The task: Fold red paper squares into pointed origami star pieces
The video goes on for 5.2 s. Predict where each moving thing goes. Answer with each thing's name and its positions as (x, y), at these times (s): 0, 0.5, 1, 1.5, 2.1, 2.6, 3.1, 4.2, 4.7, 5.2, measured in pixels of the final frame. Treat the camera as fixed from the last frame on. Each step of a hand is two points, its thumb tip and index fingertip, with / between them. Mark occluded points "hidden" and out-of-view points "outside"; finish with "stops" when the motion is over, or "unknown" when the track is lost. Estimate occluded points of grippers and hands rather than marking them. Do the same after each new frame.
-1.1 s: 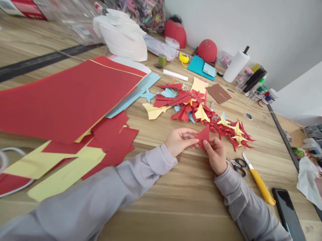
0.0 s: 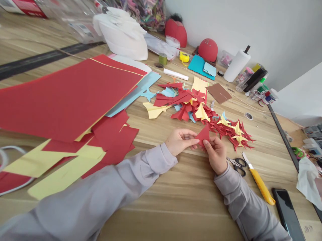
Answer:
small folded red paper: (203, 135) (202, 136) (202, 136) (201, 133) (199, 130) (199, 131) (202, 135) (200, 133) (196, 130) (199, 133)
left hand: (203, 142)/(199, 138) (202, 142)/(197, 149) (203, 141)/(197, 148) (203, 139)/(197, 146) (201, 135)/(195, 143) (200, 133)/(194, 141) (202, 140)/(197, 147) (203, 141)/(198, 142) (200, 137)/(192, 138) (200, 137)/(199, 134)
right hand: (204, 141)/(204, 143) (203, 142)/(203, 143) (200, 142)/(198, 148) (200, 142)/(206, 150) (203, 140)/(207, 149) (211, 136)/(207, 146) (200, 143)/(201, 146) (201, 144)/(209, 147) (209, 141)/(212, 140) (204, 145)/(200, 142)

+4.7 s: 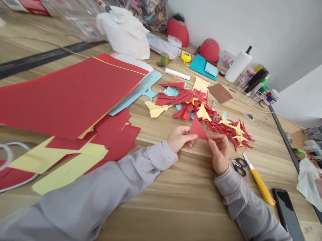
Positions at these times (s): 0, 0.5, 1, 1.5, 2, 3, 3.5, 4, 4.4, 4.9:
small folded red paper: (197, 129) (200, 132) (201, 144) (195, 151) (196, 150) (195, 149) (196, 149) (197, 149) (198, 150) (201, 150)
left hand: (201, 136)/(194, 138) (201, 136)/(200, 133) (198, 149)/(200, 147) (192, 159)/(194, 158) (190, 155)/(195, 153) (190, 154)/(191, 154) (193, 156)/(193, 155) (194, 157)/(192, 157) (196, 161)/(191, 160) (193, 158)/(195, 155)
right hand: (210, 140)/(213, 140) (205, 144)/(201, 142) (203, 151)/(197, 148) (202, 160)/(196, 158) (207, 157)/(200, 156) (206, 156)/(205, 158) (202, 158)/(196, 156) (199, 157)/(196, 157) (200, 158)/(196, 159) (204, 157)/(199, 157)

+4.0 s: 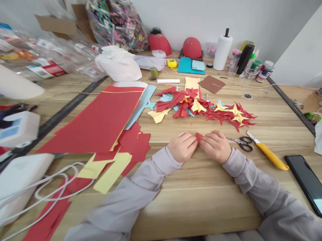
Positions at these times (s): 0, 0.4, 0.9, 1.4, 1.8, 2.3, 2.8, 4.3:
left hand: (198, 144)/(197, 145) (200, 146)/(196, 147) (196, 144)/(198, 142) (199, 146)/(198, 146) (195, 147)/(195, 148) (190, 142)/(191, 143) (196, 145)/(196, 145) (199, 145)/(197, 146)
right hand: (203, 143)/(200, 144) (203, 144)/(201, 146) (206, 142)/(203, 143) (203, 145)/(201, 146) (203, 146)/(203, 146) (211, 137)/(211, 141) (205, 142)/(200, 142) (204, 145)/(198, 145)

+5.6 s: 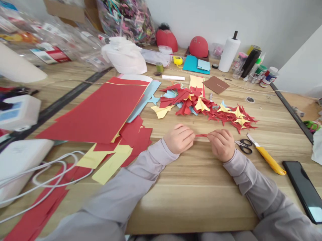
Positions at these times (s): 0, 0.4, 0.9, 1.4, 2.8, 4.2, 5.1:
small folded red paper: (202, 135) (202, 134) (205, 133) (204, 142) (203, 139) (204, 137) (205, 136)
left hand: (195, 139)/(196, 138) (191, 135)/(193, 134) (186, 130)/(189, 130) (204, 142)/(205, 139) (205, 141)/(202, 130) (206, 143)/(203, 139) (206, 143)/(202, 139)
right hand: (212, 140)/(206, 139) (212, 138)/(208, 137) (214, 136)/(210, 137) (211, 137)/(209, 140) (206, 134)/(211, 141) (205, 138)/(208, 142) (207, 137)/(207, 142)

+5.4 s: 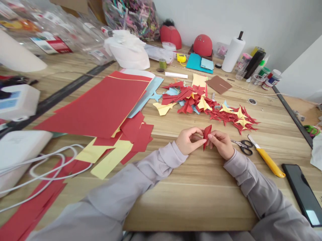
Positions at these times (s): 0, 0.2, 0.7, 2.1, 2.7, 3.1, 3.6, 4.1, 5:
small folded red paper: (207, 135) (207, 134) (209, 138) (209, 146) (203, 142) (202, 143) (204, 138) (204, 140) (206, 144)
left hand: (207, 142)/(204, 138) (206, 142)/(204, 138) (206, 147)/(210, 131) (211, 142)/(209, 137) (207, 137)/(205, 133) (206, 135)/(204, 134) (208, 139)/(207, 135) (209, 146)/(208, 139) (209, 139)/(208, 141)

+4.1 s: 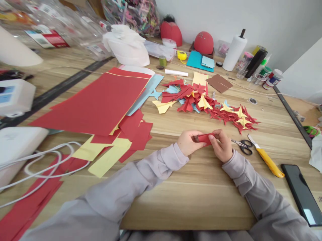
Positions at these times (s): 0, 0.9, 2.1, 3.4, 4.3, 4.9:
small folded red paper: (204, 139) (205, 143) (201, 145) (198, 137) (204, 129) (207, 132)
left hand: (209, 145)/(208, 138) (209, 138)/(208, 141) (207, 136)/(205, 138) (205, 132)/(202, 131) (204, 135)/(203, 136) (198, 132)/(203, 128)
right hand: (210, 136)/(211, 137) (210, 137)/(209, 140) (204, 139)/(204, 143) (205, 137)/(204, 139) (212, 129)/(214, 132) (211, 130)/(211, 135)

